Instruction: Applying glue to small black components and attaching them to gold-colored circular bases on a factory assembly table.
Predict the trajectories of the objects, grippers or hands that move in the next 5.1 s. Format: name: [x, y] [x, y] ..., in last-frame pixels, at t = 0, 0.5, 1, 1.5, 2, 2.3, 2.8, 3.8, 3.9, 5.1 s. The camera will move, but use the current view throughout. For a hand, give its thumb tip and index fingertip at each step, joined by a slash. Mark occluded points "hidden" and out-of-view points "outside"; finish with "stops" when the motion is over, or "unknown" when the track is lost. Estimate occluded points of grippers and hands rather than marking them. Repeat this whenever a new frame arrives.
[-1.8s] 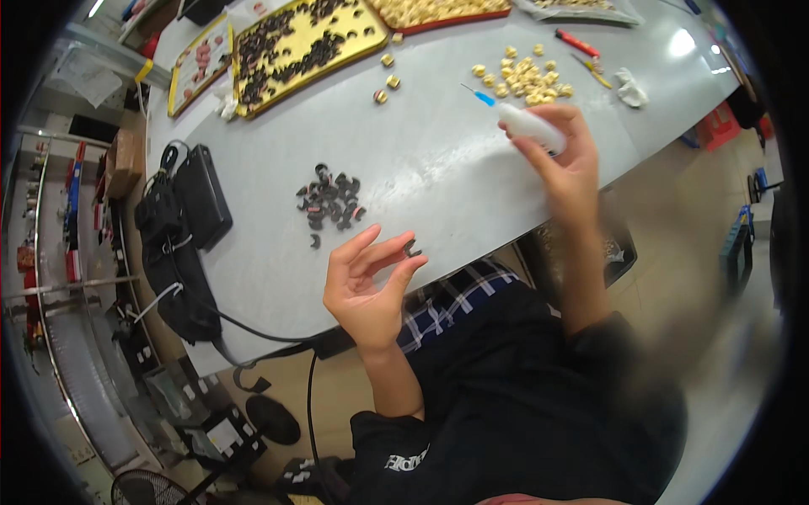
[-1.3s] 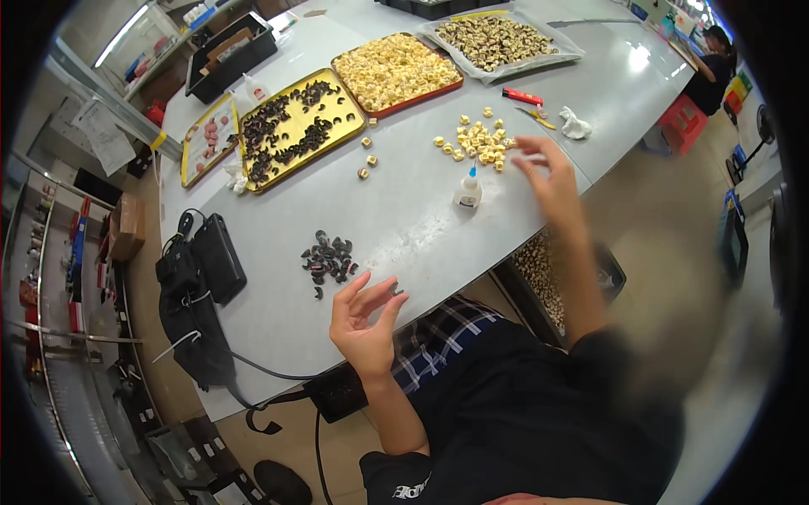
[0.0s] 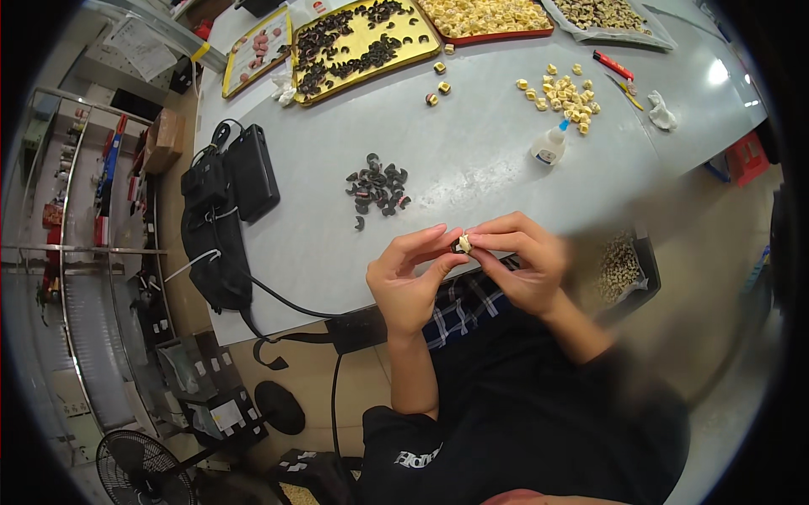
small curved black component: [456, 247] [456, 254] [479, 275] [503, 207] [464, 138] hidden hidden hidden hidden hidden
small round gold base: [464, 242] [464, 248] [485, 274] [509, 204] [465, 131] [443, 100] stops
crumpled white tissue: [661, 112] [661, 112] [661, 112] [661, 112] [661, 112] [661, 112] [658, 106] [481, 355] [480, 358] outside
left hand: [460, 254]/[439, 224] [464, 258]/[452, 238] [479, 280]/[478, 263] [442, 275]/[427, 252] [431, 246]/[432, 231] [424, 245]/[427, 228] [418, 242]/[422, 225] [443, 348]/[433, 317] [439, 355]/[430, 322] outside
right hand: [477, 251]/[475, 238] [483, 256]/[479, 245] [489, 282]/[484, 256] [516, 212]/[492, 193] [469, 144]/[462, 121] [564, 152]/[560, 131] [656, 108]/[670, 121] [524, 377]/[519, 336] [524, 379]/[521, 336] [525, 494]/outside

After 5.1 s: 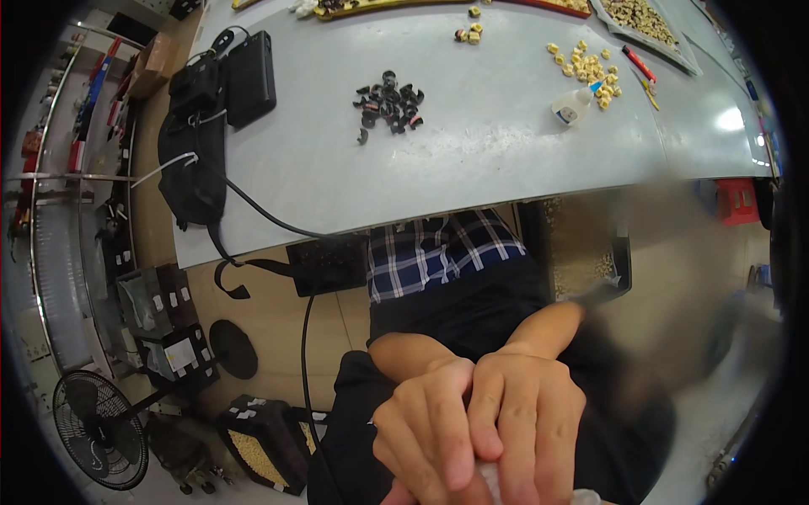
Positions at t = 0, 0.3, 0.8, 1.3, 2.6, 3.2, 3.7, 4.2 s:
crumpled white tissue: [490, 482] [496, 465] [506, 475] [503, 469] [501, 479] [507, 462] [508, 454] [535, 495]
left hand: outside [413, 503]/outside outside outside [398, 475]/[452, 500] [406, 458]/[458, 481] [396, 462]/[454, 479] [392, 486]/[461, 493]
right hand: [549, 453]/[499, 479] [583, 464]/[579, 482] [558, 442]/[494, 480] [559, 457]/[550, 459] [563, 456]/[537, 496] [573, 456]/[569, 476] [574, 430]/[556, 453] [567, 465]/[540, 487]

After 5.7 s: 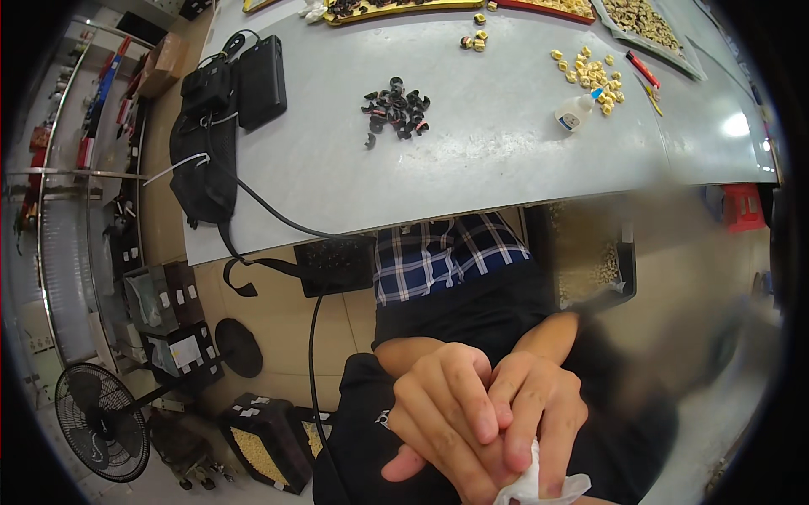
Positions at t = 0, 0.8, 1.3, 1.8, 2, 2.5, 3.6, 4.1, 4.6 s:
crumpled white tissue: [531, 489] [491, 229] [484, 183] [485, 182] [477, 178] [466, 207] [541, 423] [521, 396] [626, 420]
left hand: [392, 472]/[465, 476] [429, 348]/[469, 293] [444, 250]/[444, 197] [433, 251]/[433, 200] [427, 261]/[441, 212] [468, 198]/[439, 170] [466, 447]/[508, 424] [458, 438]/[567, 399] [592, 468]/[656, 466]
right hand: [553, 472]/[520, 484] [497, 306]/[501, 250] [505, 232]/[494, 182] [526, 234]/[508, 176] [493, 247]/[493, 177] [480, 237]/[487, 185] [634, 399]/[603, 425] [668, 193]/[652, 174] [659, 146]/[646, 134]

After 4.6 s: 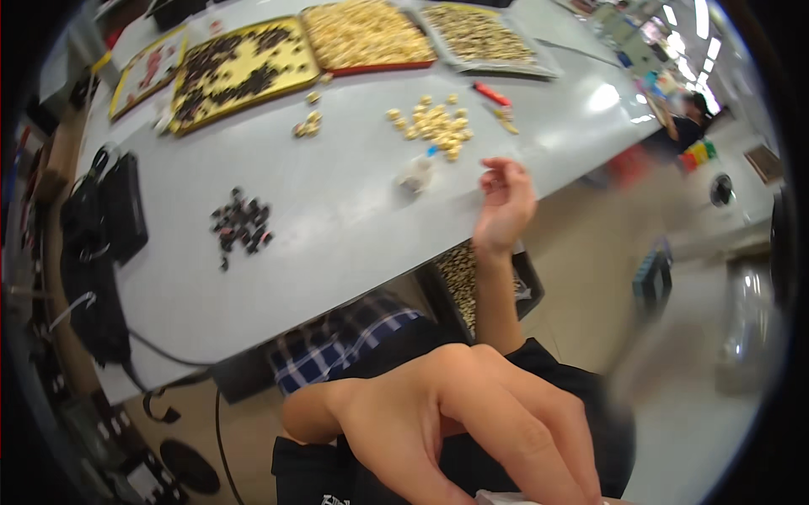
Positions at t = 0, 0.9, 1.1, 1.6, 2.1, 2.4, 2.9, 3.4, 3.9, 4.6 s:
crumpled white tissue: [503, 499] outside outside outside outside outside outside outside outside outside

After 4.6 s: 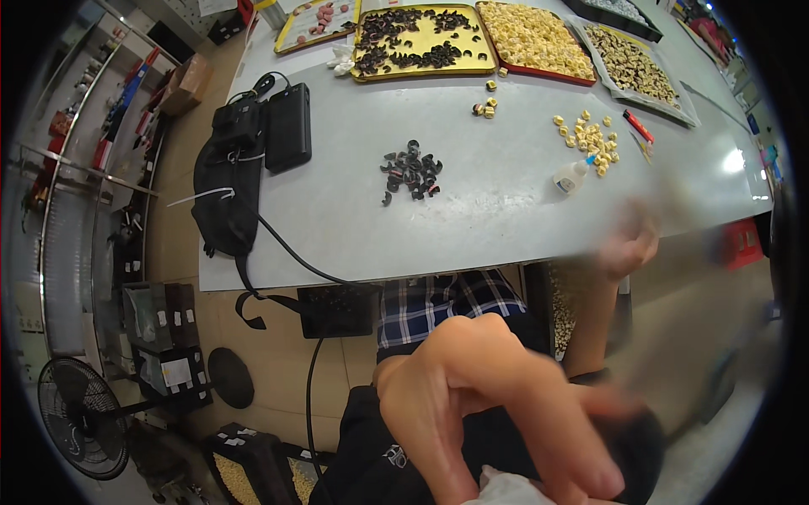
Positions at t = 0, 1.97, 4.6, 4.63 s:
crumpled white tissue: [508, 490] [503, 451] [506, 421] [509, 406]
left hand: outside/[544, 470] [498, 431]/[518, 379] [481, 437]/[563, 373] [489, 425]/[560, 367]

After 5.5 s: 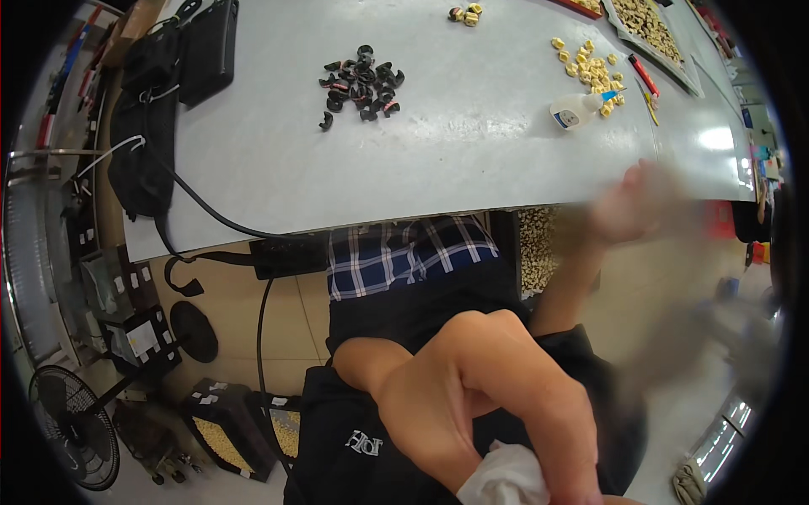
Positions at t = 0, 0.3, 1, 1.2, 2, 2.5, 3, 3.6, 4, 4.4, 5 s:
crumpled white tissue: [506, 477] [491, 478] [591, 351] [532, 488] [581, 236] [678, 138] [661, 134] stops
left hand: outside/[577, 486] outside/[562, 452] [539, 396]/[589, 276] outside/[607, 457] [566, 224]/[595, 208] outside/[585, 483] outside/[532, 503] outside outside outside outside
right hand: [664, 192]/[653, 170] [664, 195]/[653, 173] [656, 188]/[644, 168] [657, 186]/[646, 169] [604, 232]/[602, 188] [673, 152]/[679, 149] [666, 146]/[670, 142] stops

